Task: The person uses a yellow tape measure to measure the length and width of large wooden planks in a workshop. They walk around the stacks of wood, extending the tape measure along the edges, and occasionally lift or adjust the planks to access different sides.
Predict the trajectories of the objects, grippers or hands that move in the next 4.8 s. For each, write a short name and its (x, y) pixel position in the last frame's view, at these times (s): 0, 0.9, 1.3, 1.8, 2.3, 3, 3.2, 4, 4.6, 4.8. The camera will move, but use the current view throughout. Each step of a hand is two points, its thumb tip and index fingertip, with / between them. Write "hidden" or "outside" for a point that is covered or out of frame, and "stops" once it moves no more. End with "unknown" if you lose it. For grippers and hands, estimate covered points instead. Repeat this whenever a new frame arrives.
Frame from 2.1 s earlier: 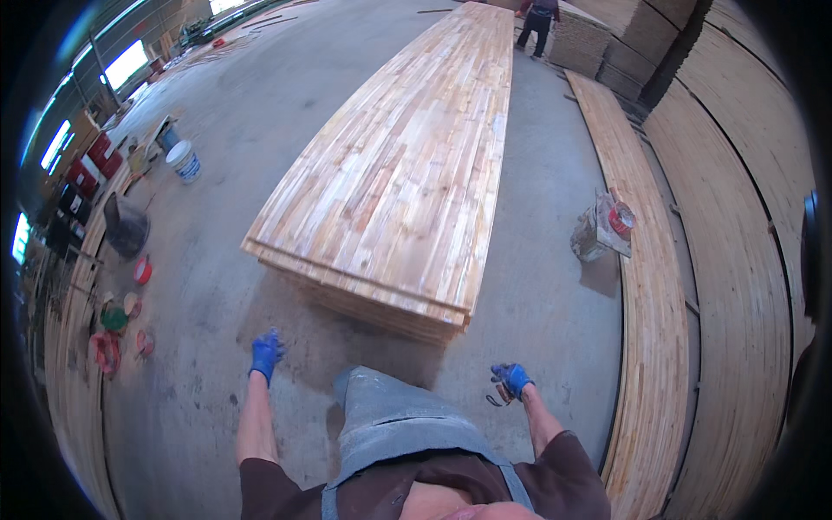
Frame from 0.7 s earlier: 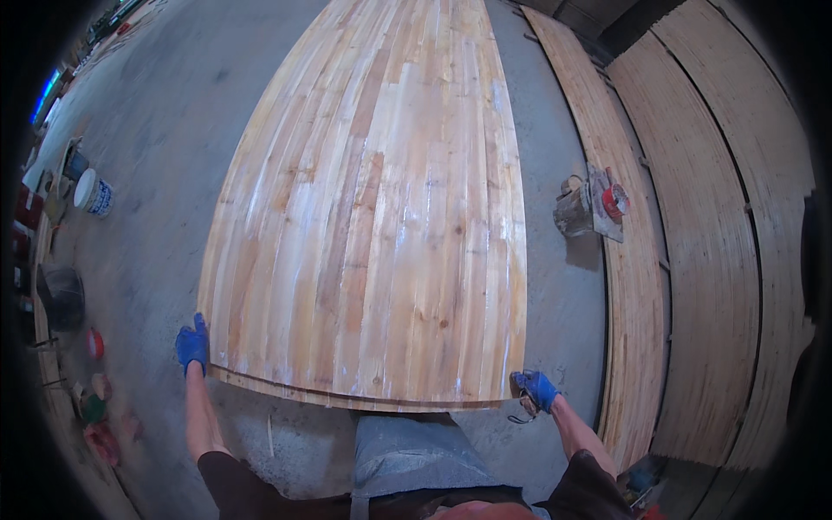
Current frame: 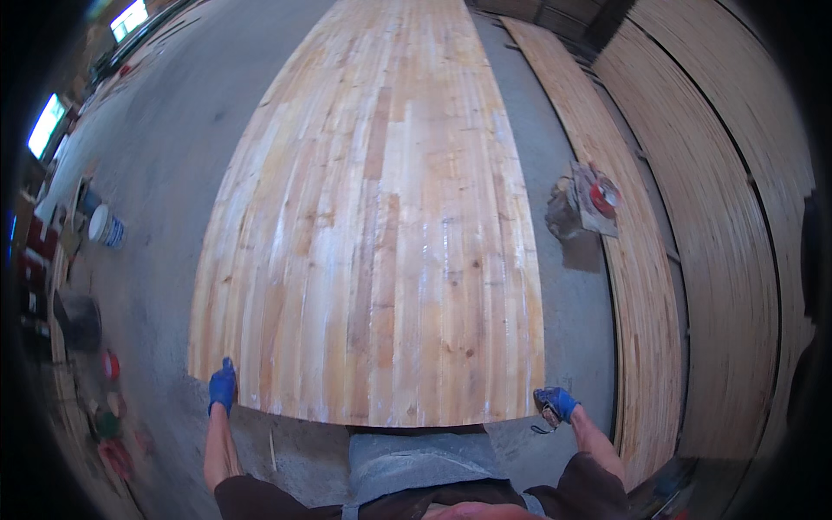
yellow tape measure: (547, 411) (485, 424) (351, 444) (384, 436) (569, 416) (635, 280) (616, 200) (483, 50) (463, 39) (470, 39)
large glued wooden panel: (387, 201) (376, 244) stops
left hand: (228, 359)/(232, 378) (280, 431)/(285, 425) (363, 456)/(354, 444) (368, 439)/(376, 441) (558, 411)/(558, 419) (531, 192)/(540, 201) (573, 154)/(576, 162) (492, 95)/(497, 100) (506, 89)/(509, 93) (505, 81)/(506, 87)
right hand: (536, 392)/(540, 406) (488, 394)/(480, 391) (339, 425)/(329, 416) (386, 451)/(381, 428) (570, 423)/(563, 400) (633, 284)/(628, 278) (611, 212)/(605, 207) (482, 50)/(481, 51) (463, 38)/(462, 40) (471, 39)/(469, 41)

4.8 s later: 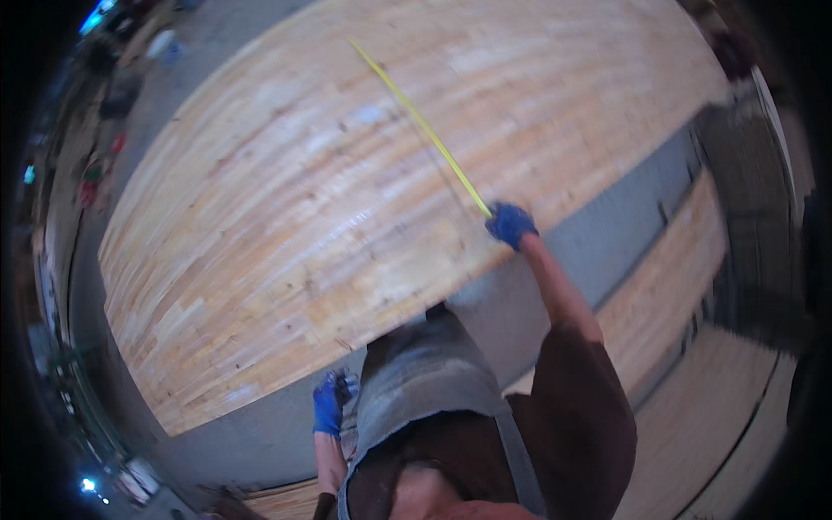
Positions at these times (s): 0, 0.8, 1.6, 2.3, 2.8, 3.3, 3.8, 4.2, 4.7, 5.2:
yellow tape measure: (493, 216) (513, 265) (513, 260) (314, 331) (234, 417) (247, 439) (335, 418) (442, 359) (560, 209) (573, 128)
left hand: (331, 375)/(347, 373) (326, 382)/(337, 386) (331, 390)/(341, 390) (328, 443)/(334, 437) (279, 473)/(282, 465) (220, 432)/(227, 422) (194, 344)/(212, 340) (323, 280)/(333, 276) (438, 239)/(443, 245) (505, 187)/(504, 189)
right hand: (488, 220)/(490, 215) (511, 267)/(508, 259) (509, 265)/(507, 259) (312, 329)/(308, 321) (241, 423)/(239, 419) (249, 442)/(244, 434) (338, 410)/(335, 402) (436, 367)/(439, 357) (555, 221)/(557, 220) (570, 130)/(569, 130)

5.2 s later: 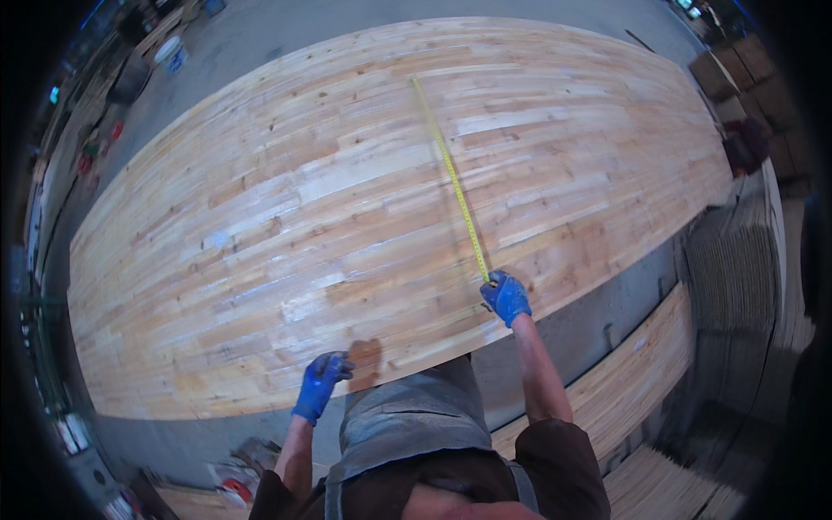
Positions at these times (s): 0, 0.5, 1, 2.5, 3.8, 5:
yellow tape measure: (491, 285) (502, 278) (521, 336) (510, 322) (189, 444) (360, 516)
left hand: (340, 362)/(349, 358) (397, 370)/(403, 370) (404, 380)/(409, 380) (416, 420)/(415, 417) (251, 491)/(248, 481) (388, 502)/(398, 499)
right hand: (484, 290)/(486, 286) (497, 284)/(498, 280) (519, 338)/(519, 333) (506, 325)/(508, 317) (183, 446)/(190, 442) (362, 516)/(360, 514)

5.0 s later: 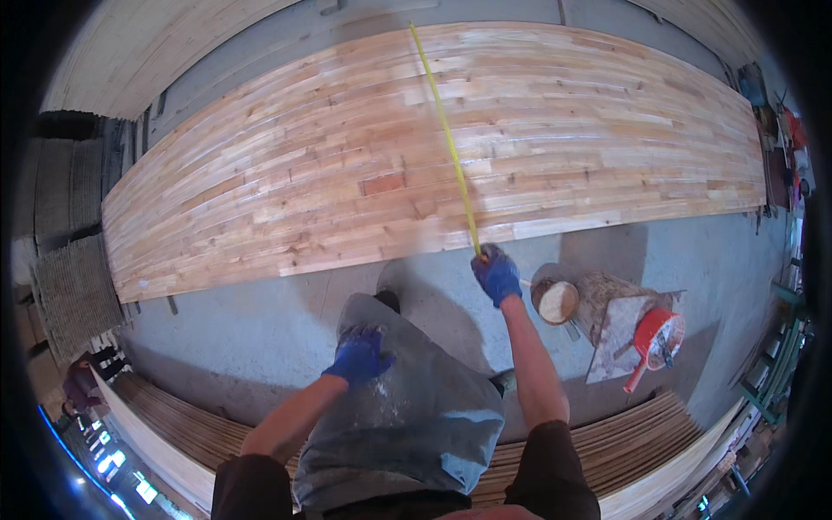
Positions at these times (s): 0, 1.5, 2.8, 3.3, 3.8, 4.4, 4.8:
yellow tape measure: (484, 257) (472, 257) (470, 256) (451, 426) (611, 490) (715, 444) (727, 415)
left hand: (395, 351)/(384, 326) (375, 333)/(375, 314) (379, 344)/(378, 326) (407, 357)/(403, 337) (543, 376)/(526, 379) (753, 381)/(749, 379) (765, 358)/(763, 355)
right hand: (478, 261)/(482, 258) (469, 258)/(472, 254) (462, 256)/(467, 251) (450, 427)/(455, 407) (613, 491)/(614, 479) (719, 440)/(720, 433) (731, 411)/(730, 407)

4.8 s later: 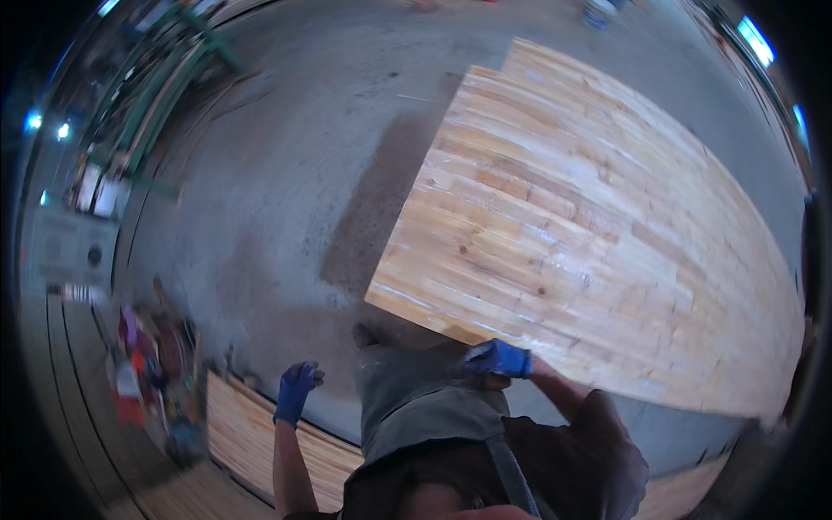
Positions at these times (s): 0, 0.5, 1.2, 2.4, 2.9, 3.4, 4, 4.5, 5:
yellow tape measure: (484, 365) (384, 345) (351, 319) (364, 301) (362, 303) (369, 311) (366, 308) (354, 303) (360, 308)
large glued wooden panel: (598, 253) (598, 253) (574, 274) (593, 262) (589, 269) (578, 262) (571, 254) (541, 260) (597, 256)
left hand: (312, 364)/(318, 366) (376, 156)/(377, 157) (483, 89)/(476, 96) (498, 78)/(488, 92) (496, 76)/(486, 92) (490, 79)/(482, 92) (493, 59)/(486, 74) (492, 63)/(480, 74) (505, 52)/(492, 56)
right hand: (473, 370)/(466, 366) (391, 330)/(389, 324) (375, 327)/(358, 315) (387, 320)/(370, 303) (385, 319)/(372, 307) (387, 327)/(371, 317) (392, 326)/(376, 313) (383, 325)/(363, 309) (393, 315)/(375, 306)

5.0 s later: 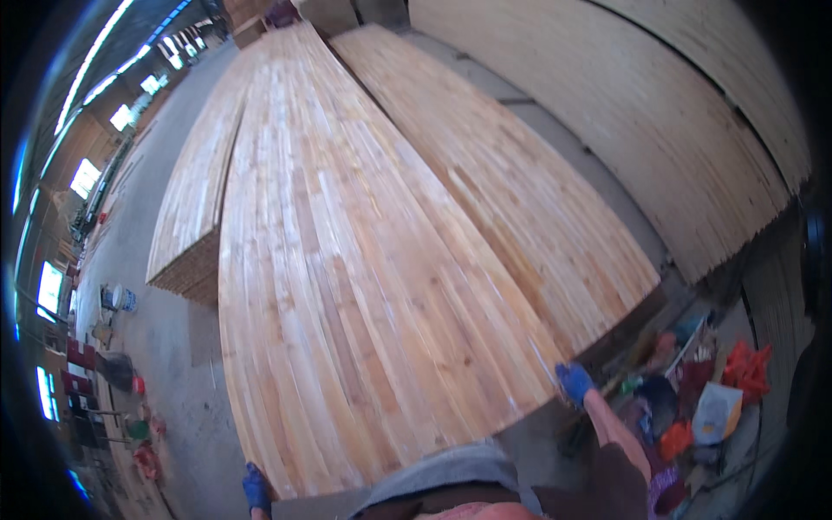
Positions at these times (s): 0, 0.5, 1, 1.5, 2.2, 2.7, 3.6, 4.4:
yellow tape measure: (564, 389) (545, 380) (559, 369) (562, 375) (575, 364) (577, 352) (569, 353) (580, 350)
large glued wooden panel: (345, 253) (364, 282) (377, 274) (331, 272) (315, 275) (314, 288) (332, 302) (349, 286)
left hand: (238, 457)/(250, 466) (226, 458)/(244, 462) (236, 470)/(252, 471) (238, 476)/(255, 492) (243, 483)/(262, 495) (270, 489)/(284, 503) (289, 478)/(299, 489) (333, 450)/(343, 459)
right hand: (548, 367)/(551, 383) (538, 357)/(539, 380) (552, 347)/(553, 368) (553, 352)/(553, 367) (561, 343)/(561, 355) (567, 326)/(571, 343) (562, 330)/(565, 346) (572, 333)/(574, 345)

